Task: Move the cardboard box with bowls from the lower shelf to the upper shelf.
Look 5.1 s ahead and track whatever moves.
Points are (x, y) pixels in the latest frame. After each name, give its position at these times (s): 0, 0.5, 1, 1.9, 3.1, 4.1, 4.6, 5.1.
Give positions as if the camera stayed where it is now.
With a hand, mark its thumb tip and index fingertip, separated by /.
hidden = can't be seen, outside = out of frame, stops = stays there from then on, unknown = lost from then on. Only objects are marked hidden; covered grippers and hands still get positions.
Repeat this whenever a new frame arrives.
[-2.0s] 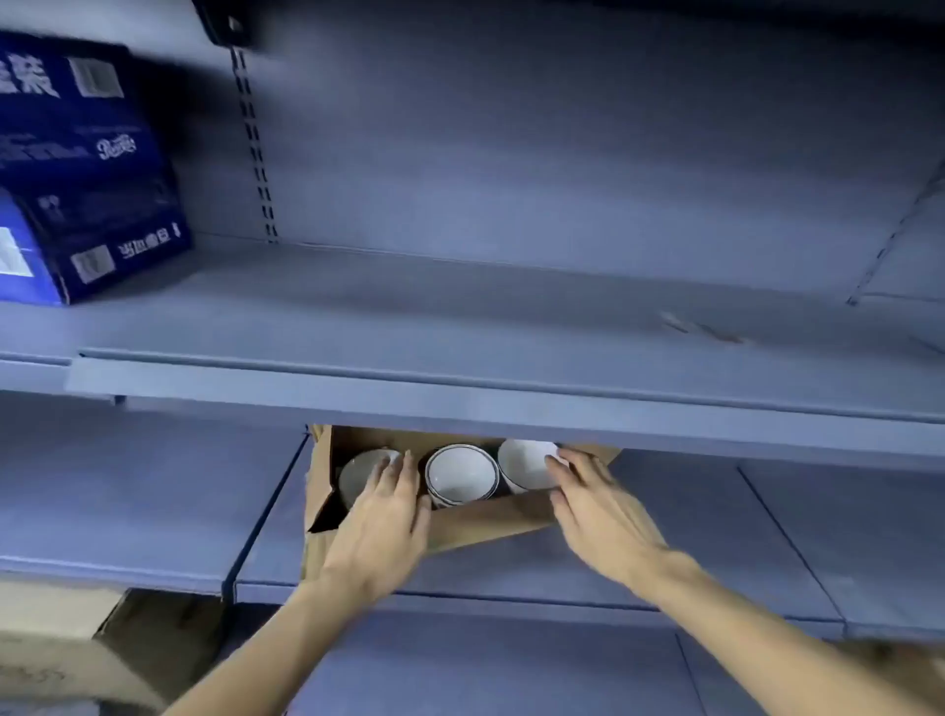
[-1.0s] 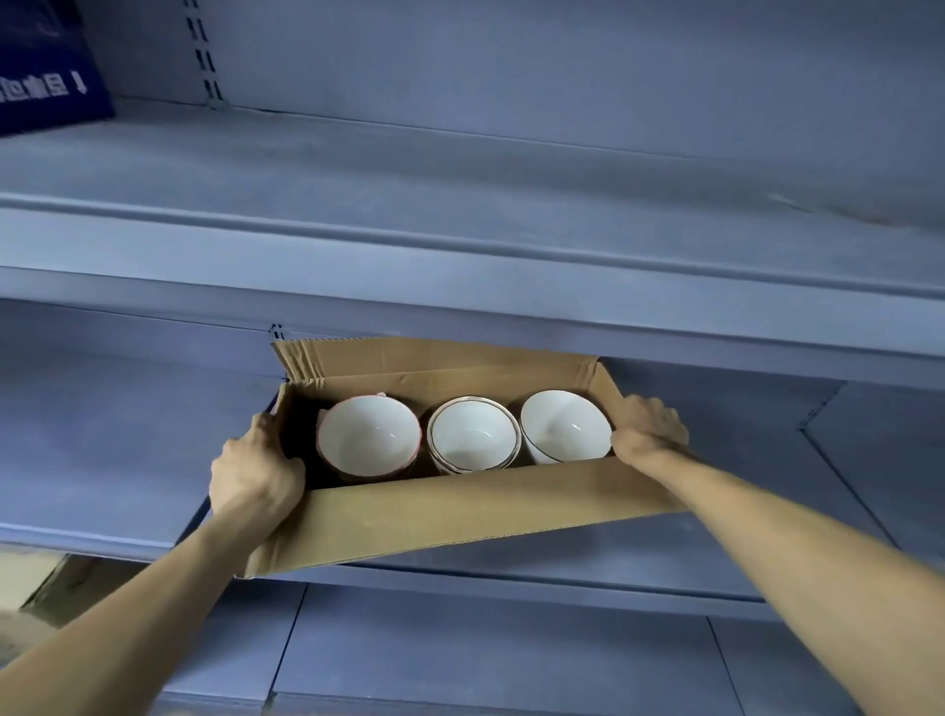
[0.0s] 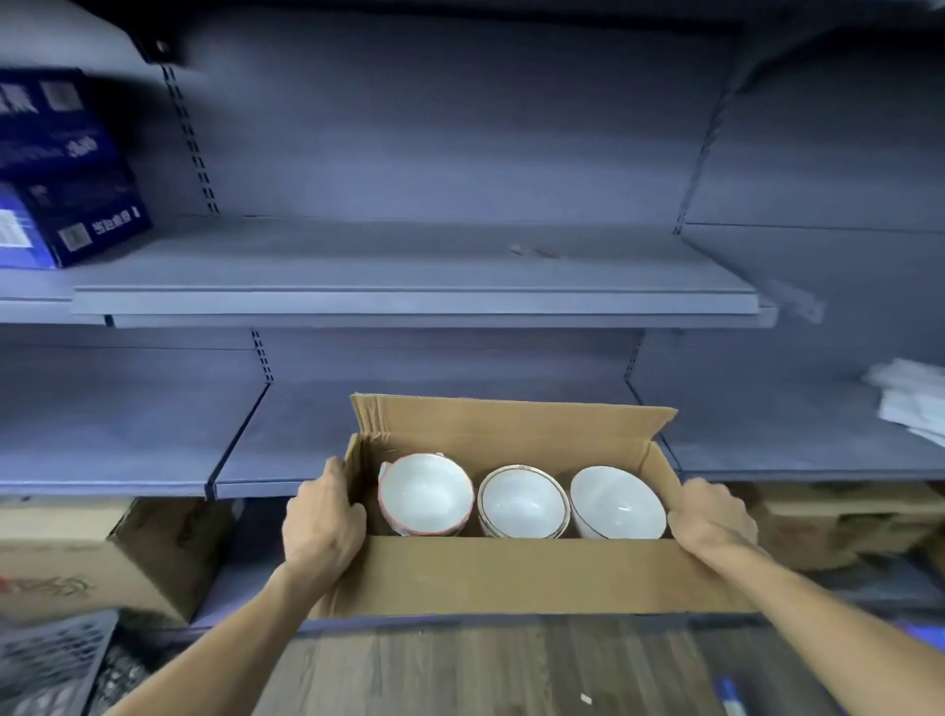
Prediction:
open cardboard box with bowls: (514, 509) (843, 432) outside outside (932, 297) (851, 389) (846, 397) (845, 399)
left hand: (338, 511)/(339, 480) (485, 395)/(492, 366) (794, 212)/(800, 206) (918, 215)/(912, 207) (791, 301)/(777, 294) (736, 397)/(727, 384) (725, 401)/(716, 386) (723, 405)/(715, 389)
right hand: (680, 514)/(682, 511) outside outside outside outside (912, 393)/(916, 391) (925, 404)/(929, 405) (919, 404)/(916, 404)

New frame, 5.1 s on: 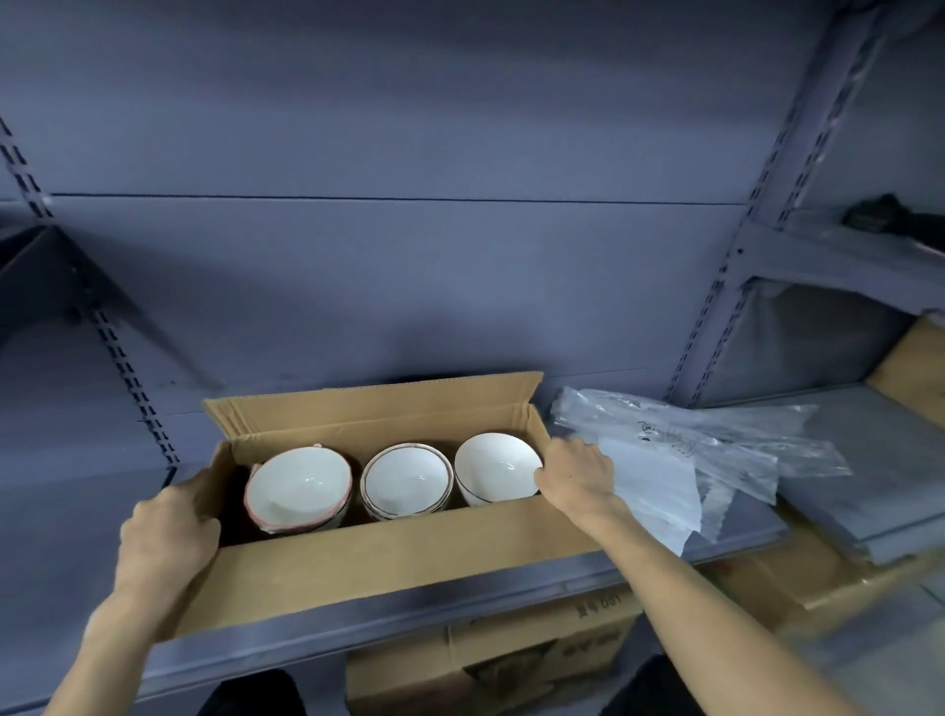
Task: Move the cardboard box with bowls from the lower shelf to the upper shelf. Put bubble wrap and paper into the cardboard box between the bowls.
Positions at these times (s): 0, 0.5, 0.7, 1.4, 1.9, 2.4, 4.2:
clear plastic wrap: (664, 435) (664, 435) (669, 428) (482, 346) (366, 441) (355, 431) hidden
left hand: (190, 532)/(211, 493) (281, 430)/(293, 417) (412, 407)/(424, 397) (429, 392)/(445, 304) (311, 455)/(306, 439) (223, 481)/(266, 450) (306, 436)/(290, 474)
right hand: (555, 469)/(553, 470) (618, 425)/(620, 409) (652, 442)/(660, 408) (522, 381)/(517, 372) (444, 436)/(417, 412) (479, 450)/(453, 433) (404, 432)/(443, 461)

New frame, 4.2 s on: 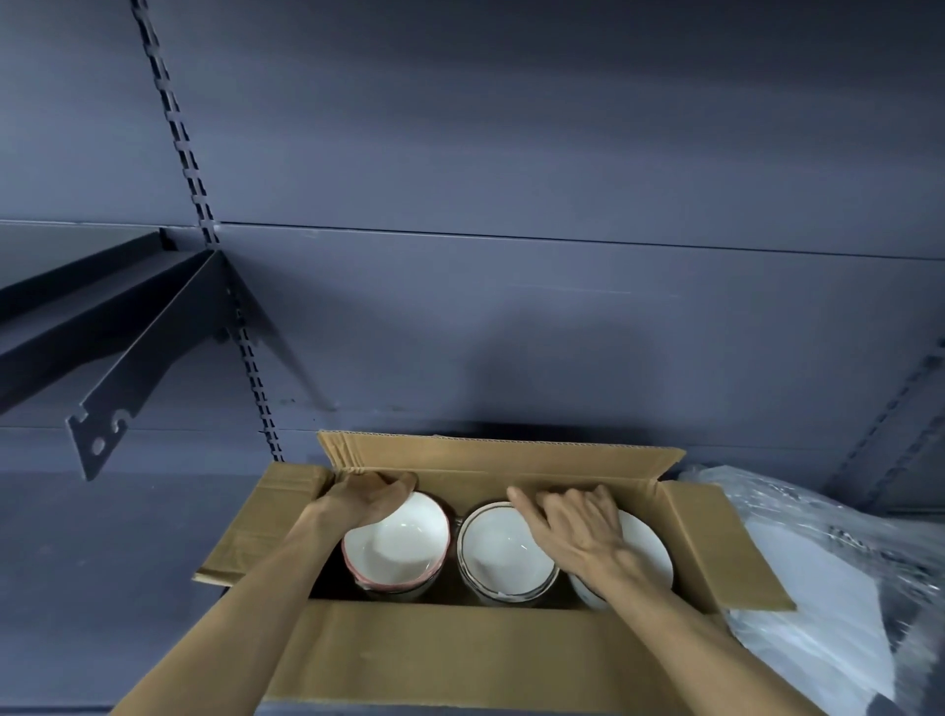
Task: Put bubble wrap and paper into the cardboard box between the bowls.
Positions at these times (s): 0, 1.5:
clear plastic wrap: (834, 531) (825, 485)
left hand: (408, 475)/(386, 511) (733, 485)/(738, 417)
right hand: (512, 493)/(548, 529) (858, 481)/(851, 480)

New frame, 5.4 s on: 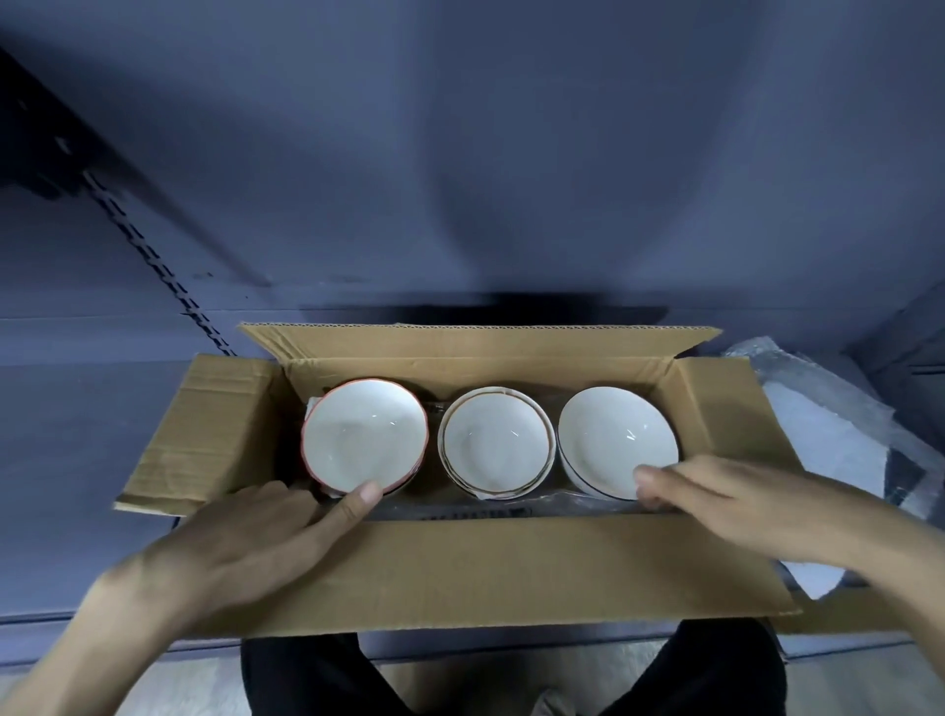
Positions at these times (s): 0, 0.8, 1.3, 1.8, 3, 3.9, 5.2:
white paper sheet: (827, 443) (827, 443) (827, 443) (834, 465) (681, 344) (579, 339) (369, 327)
white paper sheet: hidden hidden hidden (804, 550) (874, 489) (763, 394) (493, 363)
left hand: (364, 486)/(361, 520) (492, 493)/(455, 503) (889, 445)/(869, 424) (873, 437)/(899, 400) (764, 323)/(758, 296) (639, 324)/(622, 341) (301, 355)/(291, 344)
right hand: (672, 502)/(715, 545) (602, 476)/(632, 491) (875, 494)/(905, 502) (937, 505)/(935, 505) (828, 453)/(814, 456) (689, 437)/(759, 335) (539, 374)/(545, 370)

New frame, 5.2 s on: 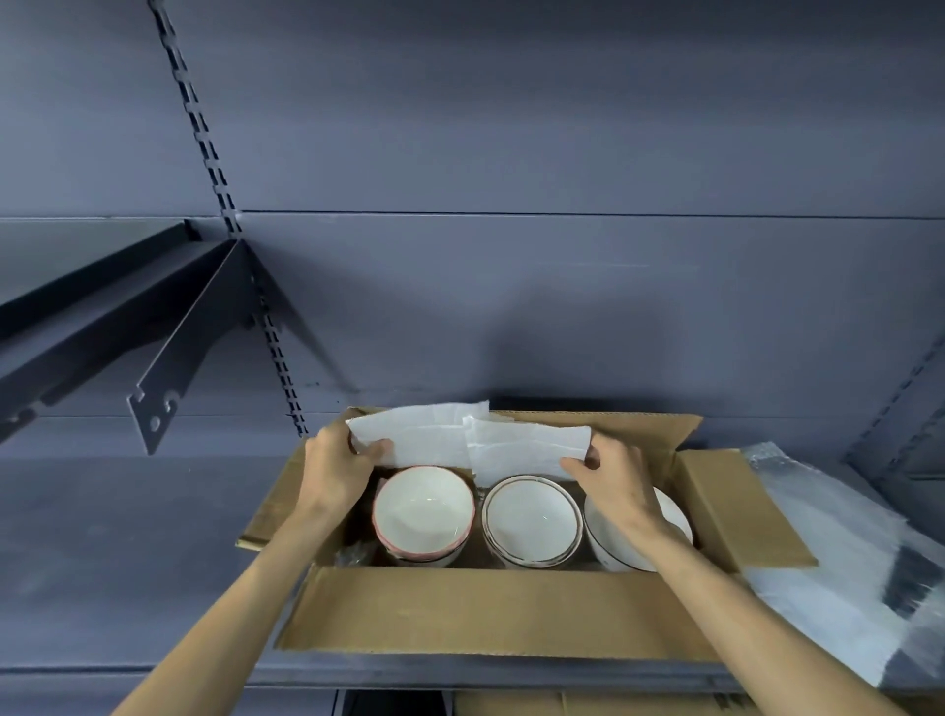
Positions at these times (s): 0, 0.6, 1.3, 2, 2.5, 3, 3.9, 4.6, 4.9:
white paper sheet: (421, 434) (416, 445) (412, 449) (379, 445) stops
white paper sheet: (527, 450) (525, 454) (515, 458) (547, 462) stops
white paper sheet: (827, 598) (827, 598) (827, 598) (827, 598) (827, 598) (874, 580) (835, 403) (736, 415) (675, 433)
left hand: (383, 439)/(376, 431) (383, 461)/(364, 445) (355, 455)/(355, 448) (506, 397)/(509, 377) (822, 483)/(839, 473) (844, 508)/(862, 519) (773, 378)/(765, 379) (683, 387)/(688, 370) (627, 399)/(634, 386)
right hand: (565, 461)/(569, 458) (577, 461)/(591, 470) (561, 466)/(578, 478) (686, 455)/(674, 448) (854, 656)/(857, 634) (896, 612)/(873, 604) (798, 622)/(798, 587) (802, 601)/(793, 572) (796, 597)/(784, 577)

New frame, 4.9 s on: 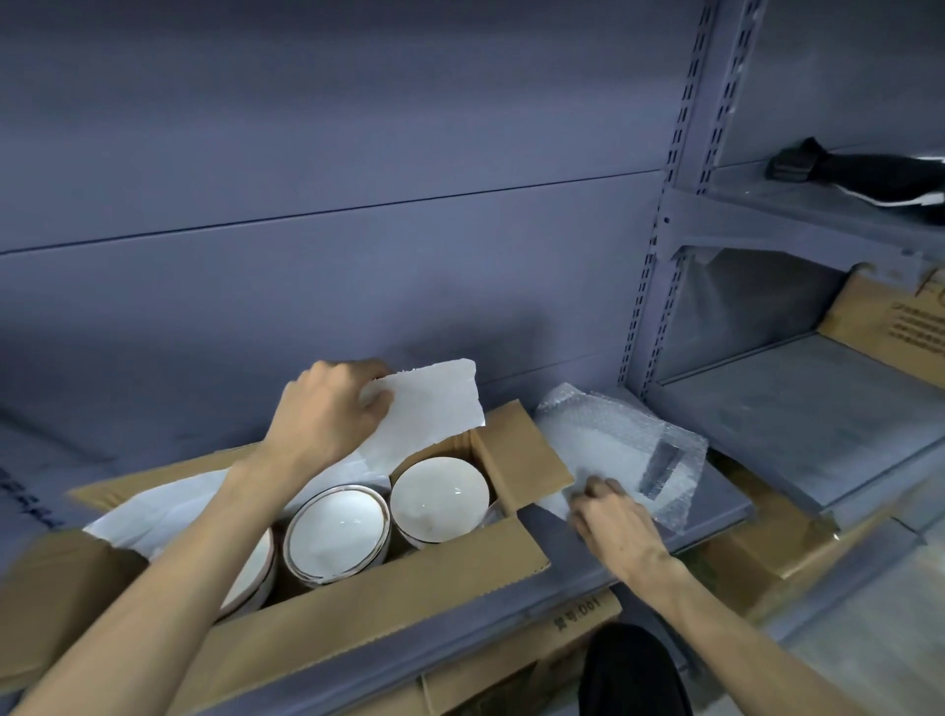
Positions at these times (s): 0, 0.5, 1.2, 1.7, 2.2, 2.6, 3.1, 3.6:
white paper sheet: (421, 410) (415, 438) (424, 441) (350, 464) stops
shiny bubble wrap sheet: (608, 450) (607, 447) (565, 347) (455, 407) (356, 469) (223, 543) (205, 588) (209, 589)
left hand: (380, 390)/(387, 375) (366, 430)/(363, 426) (372, 447)/(381, 438) (351, 434)/(311, 375) (279, 492)/(271, 495) (115, 588)/(116, 557) (67, 669)/(64, 673) (86, 659)/(54, 680)
right hand: (581, 514)/(573, 499) (580, 476)/(573, 480) (636, 361)/(618, 340) (524, 367)/(496, 358) (397, 464)/(402, 390) (285, 543)/(299, 539) (264, 587)/(287, 590) (278, 575)/(321, 575)

